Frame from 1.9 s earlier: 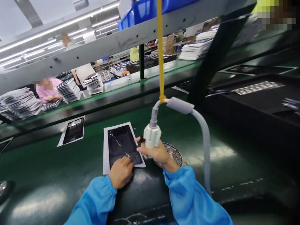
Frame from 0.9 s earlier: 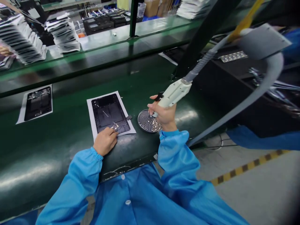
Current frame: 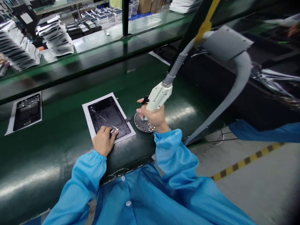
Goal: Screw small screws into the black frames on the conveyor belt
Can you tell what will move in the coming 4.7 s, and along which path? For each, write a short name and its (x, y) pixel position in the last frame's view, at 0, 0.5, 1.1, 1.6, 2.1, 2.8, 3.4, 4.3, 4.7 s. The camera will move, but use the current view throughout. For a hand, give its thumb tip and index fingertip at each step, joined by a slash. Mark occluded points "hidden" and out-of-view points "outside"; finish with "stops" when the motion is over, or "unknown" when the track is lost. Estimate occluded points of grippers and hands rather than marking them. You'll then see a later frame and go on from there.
white electric screwdriver: (157, 99) (153, 100) (151, 101) (158, 99) (160, 98) (124, 109) (126, 107) (151, 98) (146, 99)
thin flex cable with small board: (107, 122) (106, 119) (112, 118) (110, 122) (111, 123) (109, 117) stops
left hand: (117, 131)/(112, 129) (115, 131)/(113, 130) (114, 131)/(114, 131) (116, 136)/(115, 137) (116, 136)/(117, 137) (117, 134)/(120, 132) (117, 134)/(120, 132) (114, 134)/(114, 130) (114, 133)/(114, 130)
right hand: (137, 109)/(139, 102) (133, 110)/(137, 104) (132, 111)/(136, 106) (135, 110)/(139, 105) (137, 110)/(141, 104) (108, 120)/(109, 114) (110, 119)/(112, 114) (130, 109)/(133, 103) (129, 110)/(131, 105)

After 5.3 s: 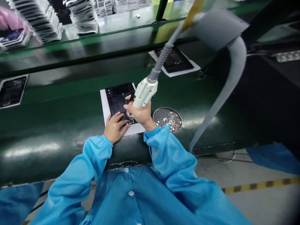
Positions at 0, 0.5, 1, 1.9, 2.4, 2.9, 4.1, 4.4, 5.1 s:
white electric screwdriver: (144, 94) (138, 100) (199, 90) (189, 97) (192, 96) (142, 99) (139, 105) (143, 104) (176, 92)
black frame on white sheet: (122, 105) (120, 104) (125, 106) (129, 103) (128, 104) (121, 105) (120, 104) (120, 107) (128, 112)
left hand: (129, 125)/(128, 122) (130, 126)/(129, 123) (129, 125)/(128, 122) (126, 124)/(125, 117) (126, 124)/(125, 117) (132, 129)/(129, 120) (130, 129)/(129, 121) (128, 131)/(127, 122) (111, 129)/(106, 137)
right hand: (123, 104)/(126, 99) (121, 109)/(124, 105) (158, 101)/(164, 96) (160, 104)/(164, 99) (161, 103)/(166, 97) (121, 108)/(124, 102) (119, 116)/(124, 115) (123, 112)/(126, 108) (151, 100)/(154, 95)

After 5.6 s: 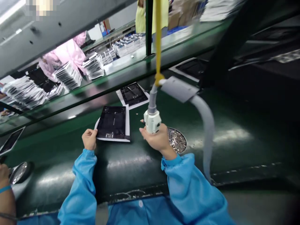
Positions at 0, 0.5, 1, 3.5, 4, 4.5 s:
white electric screwdriver: (152, 122) (146, 123) (147, 128) (129, 121) (168, 110) (184, 113)
black frame on white sheet: (112, 122) (99, 106) (84, 115) stops
black frame on white sheet: (133, 94) (133, 94) (133, 94) (126, 106) (129, 129) (127, 130)
left hand: (96, 129)/(93, 134) (91, 119)/(87, 119) (103, 132)/(101, 130) (123, 121)/(123, 122) (133, 150)/(136, 148) (135, 151)/(138, 150)
right hand: (141, 128)/(144, 130) (137, 129)/(139, 128) (131, 137)/(134, 122) (126, 129)/(126, 123) (149, 118)/(152, 116) (157, 123)/(161, 117)

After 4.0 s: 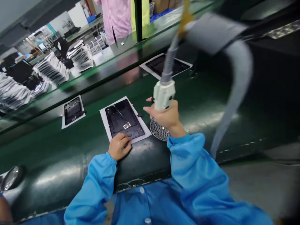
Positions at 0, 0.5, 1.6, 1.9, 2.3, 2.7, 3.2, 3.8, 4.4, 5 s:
white electric screwdriver: (164, 96) (181, 97) (177, 100) (178, 99) (177, 100) (175, 100) (175, 100) (185, 100) (183, 100) (144, 111)
thin flex cable with small board: (121, 116) (121, 116) (123, 115) (120, 115) (121, 116) (121, 117) (121, 117) (129, 126) (127, 124) (127, 119)
left hand: (130, 141)/(133, 139) (132, 142)/(135, 141) (128, 126)/(129, 127) (127, 126)/(128, 125) (128, 126)/(129, 127) (128, 126)/(129, 127) (128, 127)/(128, 127) (132, 137)/(132, 137) (132, 141)/(134, 141) (136, 137)/(138, 134)
right hand: (145, 106)/(148, 104) (152, 111)/(157, 104) (154, 111)/(157, 104) (154, 111)/(157, 106) (154, 111)/(157, 106) (153, 111)/(156, 106) (153, 111)/(156, 106) (154, 114)/(158, 107) (150, 115)/(154, 107) (128, 121)/(130, 117)

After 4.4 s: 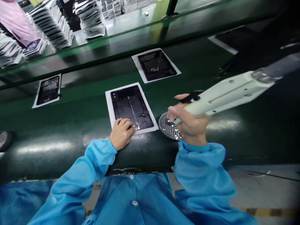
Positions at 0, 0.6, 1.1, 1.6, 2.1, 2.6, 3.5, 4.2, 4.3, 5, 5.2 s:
white electric screwdriver: (223, 96) (161, 101) (160, 102) (230, 87) (223, 94) (217, 94) (185, 94) (155, 103) (155, 102) (173, 98) (180, 96)
black frame on white sheet: (131, 109) (128, 105) (129, 105) (131, 104) (132, 104) (133, 103) (129, 105) (128, 106) (128, 105) (129, 109) (130, 110)
left hand: (134, 130)/(136, 130) (138, 127)/(141, 125) (138, 127)/(141, 125) (136, 126)/(139, 124) (135, 126)/(139, 124) (135, 126)/(138, 124) (137, 126)/(136, 121) (139, 128)/(138, 122) (139, 128)/(139, 122) (135, 132)/(136, 124) (117, 121)/(113, 117)
right hand: (167, 107)/(176, 98) (137, 109)/(141, 105) (135, 110)/(139, 103) (182, 96)/(190, 91) (180, 101)/(187, 94) (178, 102)/(185, 96) (147, 105)/(153, 99) (131, 114)/(135, 107) (131, 114)/(135, 106) (140, 106)/(145, 99) (147, 104)/(154, 101)

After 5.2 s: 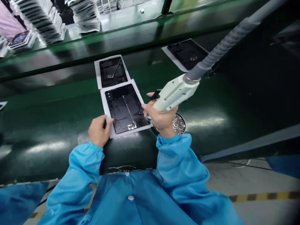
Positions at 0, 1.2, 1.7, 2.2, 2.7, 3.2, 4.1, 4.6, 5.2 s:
white electric screwdriver: (174, 94) (155, 97) (147, 100) (140, 98) (168, 90) (212, 98) (188, 99) (184, 100) (182, 99)
black frame on white sheet: (126, 109) (70, 72) stops
black frame on white sheet: (113, 71) (113, 71) (106, 64) (111, 61) (137, 97) (134, 107) (136, 105) (139, 104) (141, 104)
left hand: (113, 120)/(109, 116) (56, 76)/(45, 79) (102, 93)/(104, 93) (103, 85)/(103, 85) (124, 125)/(127, 124) (131, 128)/(132, 128) stops
right hand: (143, 103)/(149, 100) (139, 103)/(143, 106) (134, 105)/(137, 105) (134, 104)/(137, 104) (145, 100)/(148, 97) (168, 104)/(176, 101) (157, 106)/(161, 101) (155, 107)/(161, 103) (154, 108)/(158, 102)

